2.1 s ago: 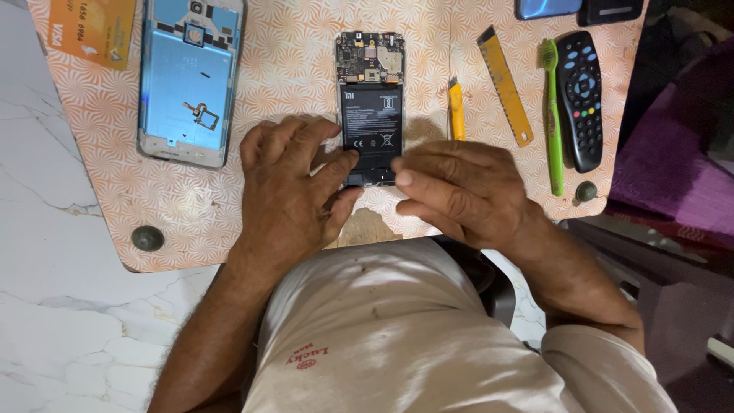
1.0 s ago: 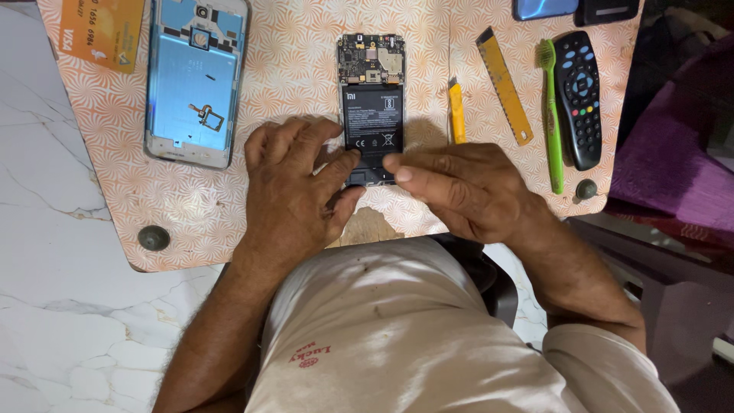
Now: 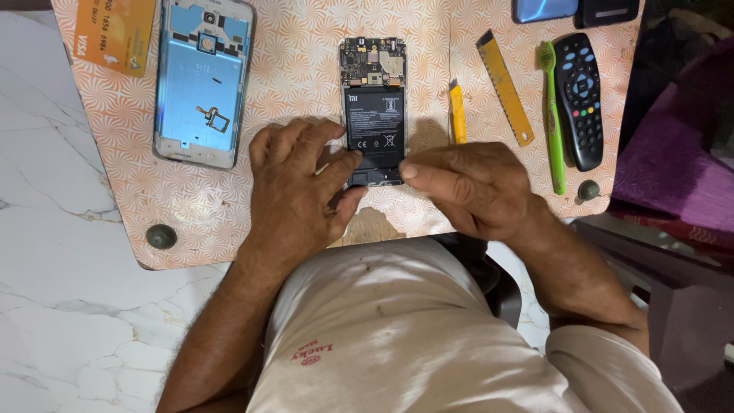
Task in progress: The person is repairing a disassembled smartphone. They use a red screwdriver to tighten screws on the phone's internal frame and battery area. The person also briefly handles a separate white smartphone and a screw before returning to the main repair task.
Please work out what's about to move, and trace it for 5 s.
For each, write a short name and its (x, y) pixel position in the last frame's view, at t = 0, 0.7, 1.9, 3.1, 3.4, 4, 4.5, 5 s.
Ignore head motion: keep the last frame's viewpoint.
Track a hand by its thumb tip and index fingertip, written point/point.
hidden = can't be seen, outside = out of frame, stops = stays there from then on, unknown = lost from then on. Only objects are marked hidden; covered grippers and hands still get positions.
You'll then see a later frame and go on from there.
red precision screwdriver: hidden hidden (407, 170) (164, 130) (164, 126) (225, 114) (349, 102) (347, 107)
tiny screw: hidden hidden hidden hidden hidden (194, 159) (296, 161) (290, 164)
left hand: (362, 196)/(356, 159) (363, 196)/(356, 157) (358, 197)/(351, 159) (361, 240)/(333, 244) (358, 236)/(330, 242) (323, 208)/(302, 208) (294, 170)/(262, 164) (299, 167)/(275, 163)
right hand: (410, 183)/(403, 168) (417, 182)/(412, 160) (405, 179)/(410, 149) (165, 135)/(118, 99) (165, 132)/(118, 94) (225, 108)/(197, 57) (362, 66)/(362, 26) (358, 76)/(358, 40)

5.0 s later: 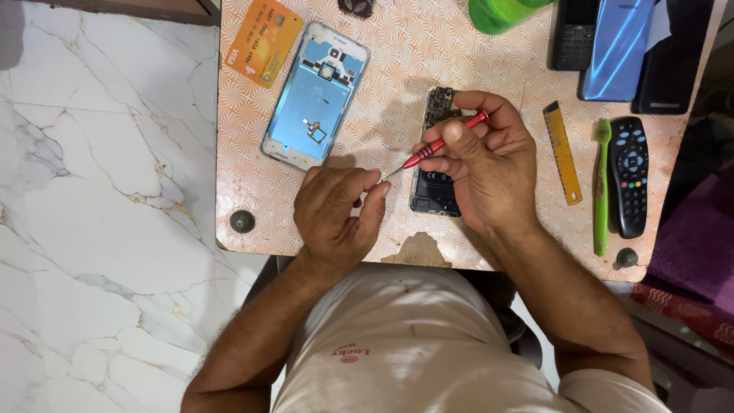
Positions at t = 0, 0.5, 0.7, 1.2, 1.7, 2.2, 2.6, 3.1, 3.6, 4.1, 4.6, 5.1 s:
red precision screwdriver: (436, 146) (448, 150) (456, 166) (456, 171) (457, 170) (457, 170) (457, 170) (458, 170) (476, 191) (456, 190) (435, 181) (436, 178)
tiny screw: (381, 181) (385, 183) (386, 188) (389, 191) (389, 190) (389, 190) (392, 192) (394, 194) (396, 189) (398, 185) (401, 181) (401, 179)
left hand: (387, 185)/(375, 176) (387, 186)/(376, 183) (389, 190)/(378, 187) (392, 191)/(381, 190) (391, 191)/(381, 192) (391, 193)/(380, 193) (395, 195)/(383, 194) (399, 196)/(386, 192) (401, 228)/(397, 205) (396, 226)/(394, 216) (377, 204)/(373, 201) (371, 198)/(367, 192)
right hand: (455, 124)/(456, 98) (465, 136)/(479, 106) (470, 159)/(496, 130) (465, 166)/(489, 138) (463, 166)/(489, 140) (464, 166)/(489, 137) (465, 166)/(489, 138) (468, 167)/(490, 136) (478, 192)/(507, 164) (458, 190)/(481, 166) (427, 181)/(452, 160) (427, 179)/(454, 156)

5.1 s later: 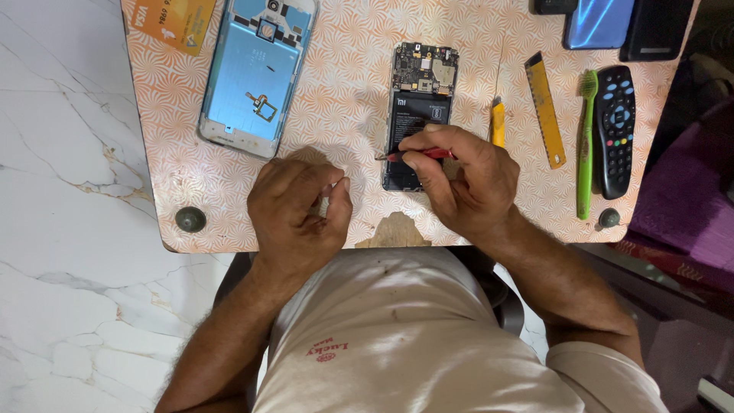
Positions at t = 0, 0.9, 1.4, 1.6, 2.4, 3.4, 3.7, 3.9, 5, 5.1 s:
red precision screwdriver: (417, 155) (426, 166) (434, 178) (434, 179) (424, 181) (423, 183) (422, 181) (421, 181) (439, 179) (447, 178)
tiny screw: (376, 158) (370, 182) (365, 192) (364, 192) (358, 193) (356, 193) (355, 192) (356, 193) (372, 188) (384, 186)
left hand: (344, 180)/(338, 175) (371, 191)/(364, 178) (364, 192)/(353, 188) (362, 194)/(353, 188) (360, 191)/(348, 193) (359, 192)/(346, 193) (361, 190)/(346, 192) (361, 190)/(346, 192) (369, 196)/(353, 186) (370, 200)/(356, 186)
right hand: (407, 155)/(439, 129) (427, 168)/(454, 130) (443, 182)/(474, 143) (443, 182)/(478, 140) (431, 182)/(460, 144) (428, 187)/(462, 148) (426, 182)/(459, 148) (424, 182)/(458, 149) (444, 178)/(480, 148) (454, 177)/(490, 148)

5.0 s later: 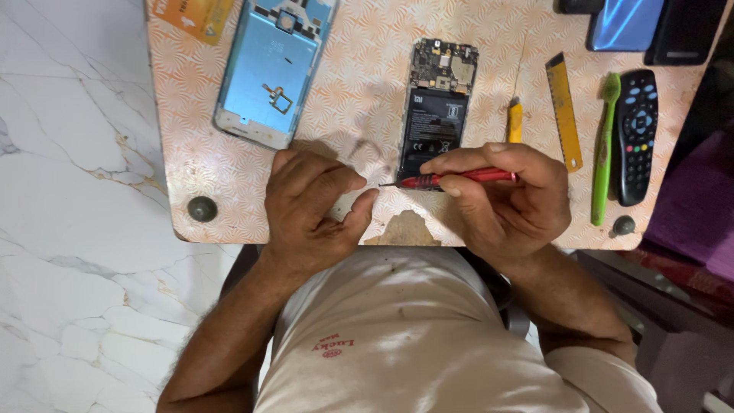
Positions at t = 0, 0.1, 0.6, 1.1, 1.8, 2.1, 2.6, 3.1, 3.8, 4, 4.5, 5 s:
red precision screwdriver: (448, 179) (457, 179) (452, 166) (452, 159) (454, 159) (452, 173) (444, 181) (468, 183) (439, 189) (438, 190) (430, 197) (437, 191)
left hand: (376, 194)/(360, 183) (376, 198)/(363, 183) (362, 184)/(359, 178) (360, 181)/(357, 175) (362, 181)/(359, 176) (382, 199)/(377, 180) (382, 199)/(373, 190) (378, 195)/(368, 187) (378, 202)/(364, 193) (377, 201)/(364, 193) (375, 199)/(363, 190) (377, 197)/(359, 180)
right hand: (453, 178)/(492, 149) (464, 177)/(503, 149) (458, 165)/(489, 137) (457, 158)/(487, 129) (461, 157)/(491, 130) (460, 172)/(492, 141) (449, 182)/(482, 147) (458, 187)/(525, 142) (435, 196)/(484, 151) (434, 196)/(485, 153) (417, 202)/(468, 170) (428, 197)/(479, 165)

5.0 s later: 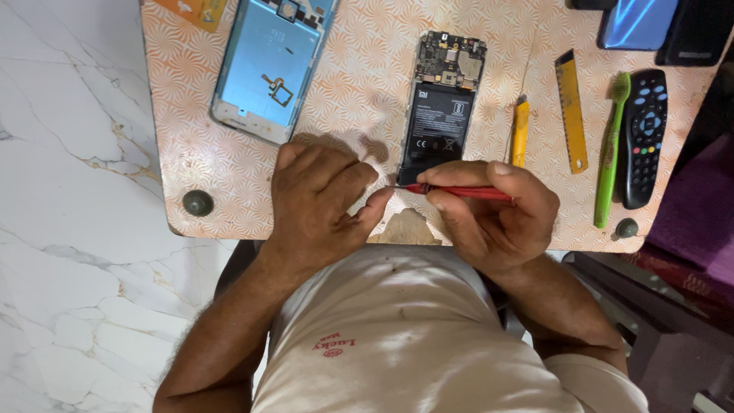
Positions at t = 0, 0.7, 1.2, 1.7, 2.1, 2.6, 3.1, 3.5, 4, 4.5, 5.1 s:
red precision screwdriver: (453, 190) (463, 182) (457, 181) (454, 180) (454, 179) (454, 179) (439, 177) stops
left hand: (389, 194)/(373, 176) (403, 219)/(404, 191) (402, 217)/(402, 190) (402, 218)/(402, 188) (403, 217)/(403, 187) (398, 216)/(403, 186) (396, 215)/(402, 182) stops
right hand: (442, 196)/(499, 166) (449, 188)/(507, 163) (440, 189)/(492, 158) (437, 185)/(484, 157) (437, 184)/(486, 155) (434, 182)/(482, 153) (417, 181)/(459, 159) stops

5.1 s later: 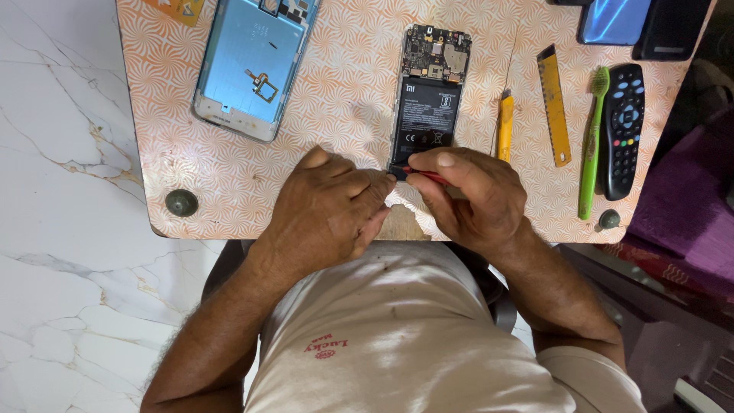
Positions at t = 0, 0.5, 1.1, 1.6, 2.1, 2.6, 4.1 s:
red precision screwdriver: (425, 174) (411, 174) hidden hidden hidden hidden (531, 176)
right hand: (408, 178)/(443, 154) (405, 185)/(425, 160) (411, 192)/(414, 165) (408, 188)/(416, 163) (406, 190)/(418, 162) (405, 194)/(414, 168) (527, 175)/(563, 153)

